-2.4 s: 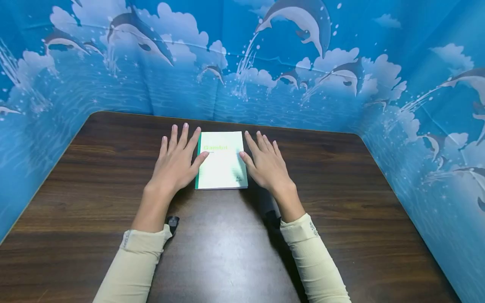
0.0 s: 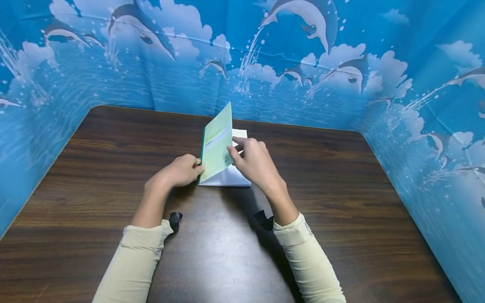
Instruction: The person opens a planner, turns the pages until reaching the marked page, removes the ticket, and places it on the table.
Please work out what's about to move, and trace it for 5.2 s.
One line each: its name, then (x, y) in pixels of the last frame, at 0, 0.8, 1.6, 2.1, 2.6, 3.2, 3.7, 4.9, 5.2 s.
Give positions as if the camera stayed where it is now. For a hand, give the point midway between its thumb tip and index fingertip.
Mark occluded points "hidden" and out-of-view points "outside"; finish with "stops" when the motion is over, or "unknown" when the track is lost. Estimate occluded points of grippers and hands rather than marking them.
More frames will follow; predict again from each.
green-covered lined notebook: (222, 157) (211, 148) (201, 152) stops
left hand: (195, 172) (194, 161) (148, 143) (138, 166) (137, 173) (137, 172) (137, 172) (138, 172) (140, 168)
right hand: (223, 142) (187, 149) (183, 173) (184, 178) (187, 179) (192, 168) (213, 147) (230, 138) (231, 139)

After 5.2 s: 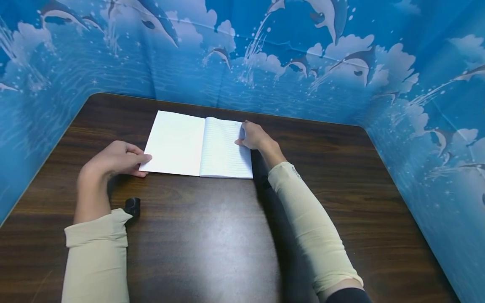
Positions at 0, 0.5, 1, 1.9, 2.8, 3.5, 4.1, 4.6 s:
right hand: (234, 132) (232, 133) (231, 131) (230, 119) (206, 109) (181, 115) (160, 129) (160, 150)

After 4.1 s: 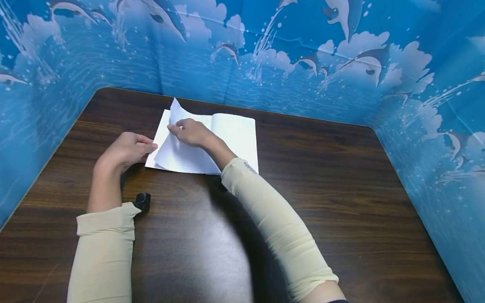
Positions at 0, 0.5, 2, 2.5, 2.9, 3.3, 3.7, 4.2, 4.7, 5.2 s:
right hand: (167, 125) (166, 146) (216, 123) (232, 126) (239, 132) (237, 131) (235, 126) (242, 123) (245, 115) (232, 111)

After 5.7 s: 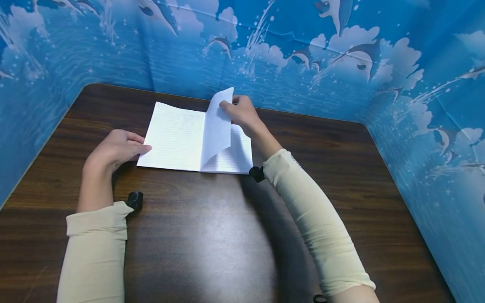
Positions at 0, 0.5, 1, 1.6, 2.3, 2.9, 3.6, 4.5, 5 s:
right hand: (216, 104) (200, 100) (187, 102) (174, 121) unknown

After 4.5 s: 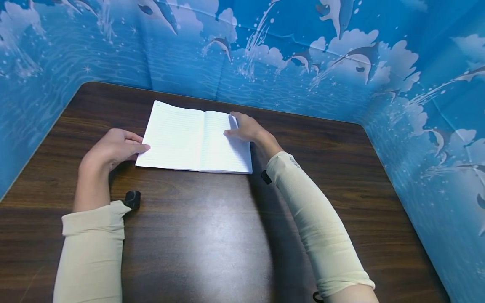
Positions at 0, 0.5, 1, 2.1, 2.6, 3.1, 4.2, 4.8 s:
right hand: (222, 121) (232, 123) (230, 125) (235, 114) (235, 112) (227, 106) (215, 103) (203, 101)

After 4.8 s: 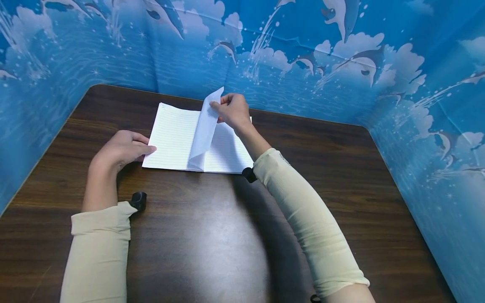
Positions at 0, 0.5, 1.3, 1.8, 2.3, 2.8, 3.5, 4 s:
right hand: (209, 104) (200, 106) (175, 117) (161, 131) (165, 147) (168, 144) (190, 124) (209, 120)

